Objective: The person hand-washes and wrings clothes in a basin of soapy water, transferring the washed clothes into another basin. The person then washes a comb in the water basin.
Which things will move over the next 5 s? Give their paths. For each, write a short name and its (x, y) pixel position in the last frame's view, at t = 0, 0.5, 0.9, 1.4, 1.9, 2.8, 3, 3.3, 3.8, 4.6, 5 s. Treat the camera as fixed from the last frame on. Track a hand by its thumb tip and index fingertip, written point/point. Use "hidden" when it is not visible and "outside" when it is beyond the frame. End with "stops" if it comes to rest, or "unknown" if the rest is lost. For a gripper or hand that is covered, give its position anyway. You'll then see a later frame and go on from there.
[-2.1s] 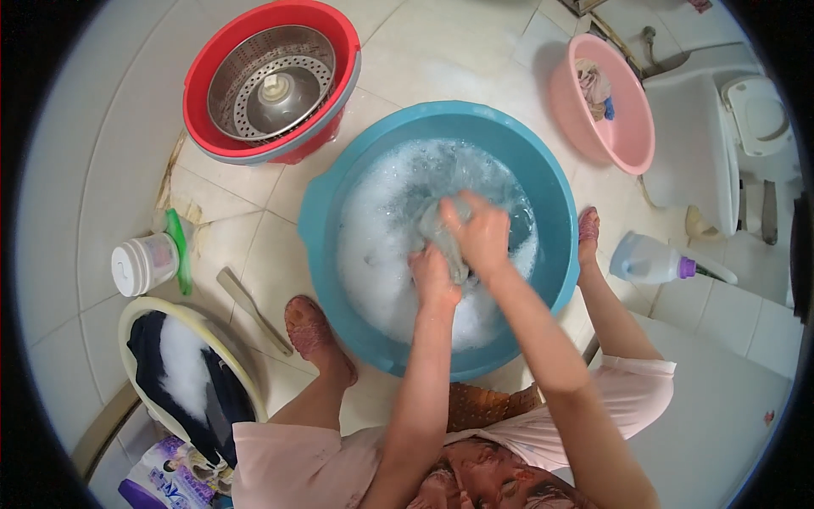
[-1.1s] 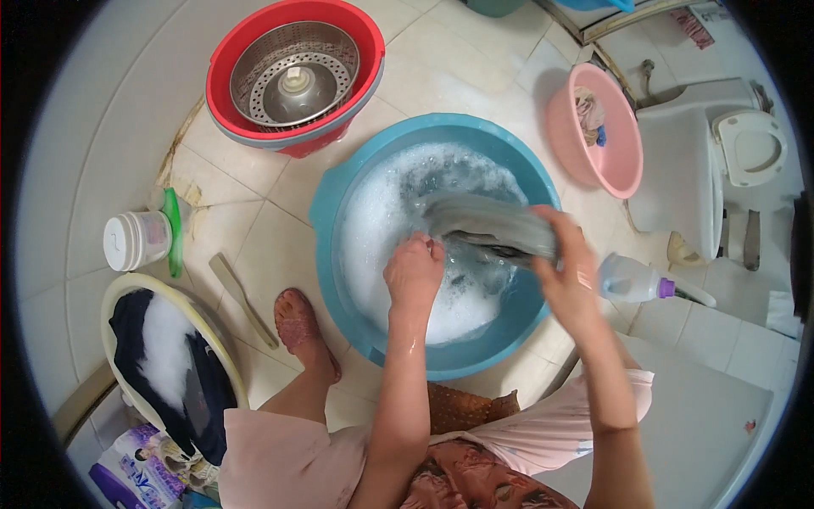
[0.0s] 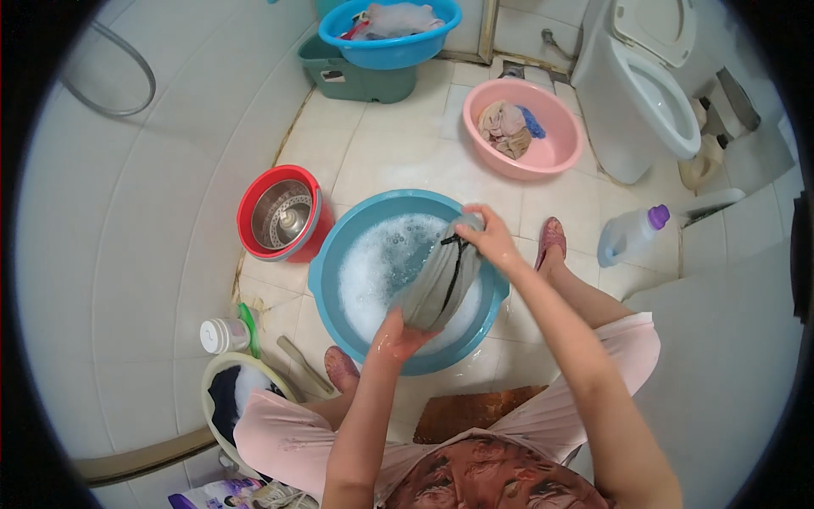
grey garment with black trim: (441, 280) (414, 302) (392, 331) (405, 288) (415, 276) (425, 287) (407, 283) (397, 274) (418, 244) (278, 254) (309, 275)
left hand: (413, 293)/(425, 288) (384, 308)/(406, 301) (369, 305)/(396, 295) (420, 287)/(401, 268) (387, 274)/(391, 263) (447, 339)/(451, 326) (447, 341)/(441, 330) (448, 333)/(442, 325) (433, 259)/(421, 235) (359, 281)/(337, 240) (473, 388)/(471, 375)
right hand: (454, 236)/(457, 223) (438, 252)/(410, 247) (381, 345)/(381, 329) (423, 263)/(417, 261) (429, 246)/(414, 249) (395, 270)/(407, 281) (379, 276)/(396, 286) (383, 281)/(393, 294) (446, 220)/(449, 239) (360, 237)/(365, 264) (338, 321)/(368, 336)

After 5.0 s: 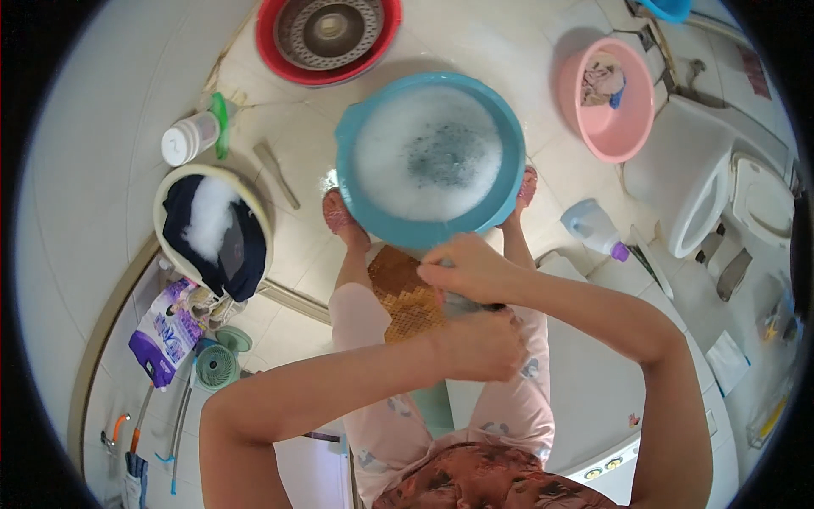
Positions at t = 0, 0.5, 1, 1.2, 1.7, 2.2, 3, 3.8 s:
grey garment with black trim: (466, 303) (438, 243) (586, 160) (339, 48) stops
pink plastic basin: (607, 101) (607, 101) (607, 101) (607, 101) (624, 95) (643, 143) (315, 14) (324, 40)
green comb: (220, 125) (220, 125) (220, 125) (220, 125) (220, 125) (220, 125) (220, 125) (236, 104)
left hand: (492, 358)/(494, 350) (474, 282)/(480, 278) (543, 126)/(539, 125) (578, 135)/(572, 133) (573, 145)/(571, 140) (629, 189)/(596, 159) (312, 129)/(305, 112) (274, 114)/(251, 114)
right hand: (426, 273)/(440, 287) (444, 208)/(447, 218) (614, 179)/(626, 164) (596, 152)/(604, 145) (623, 138)/(616, 136) (632, 225)/(628, 221) (436, 62)/(434, 69) (309, 124)/(303, 123)

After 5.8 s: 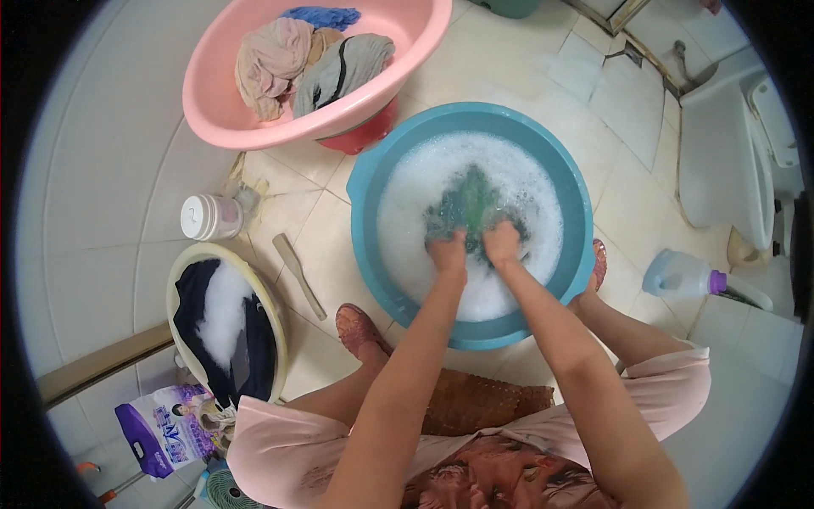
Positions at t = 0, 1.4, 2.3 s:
green comb: (474, 206) (434, 225) (263, 221)
left hand: (463, 228)/(448, 227) (462, 228)/(457, 226) (299, 224)/(292, 222)
right hand: (483, 227)/(480, 223) (500, 235)/(504, 232) (455, 236)/(449, 227)

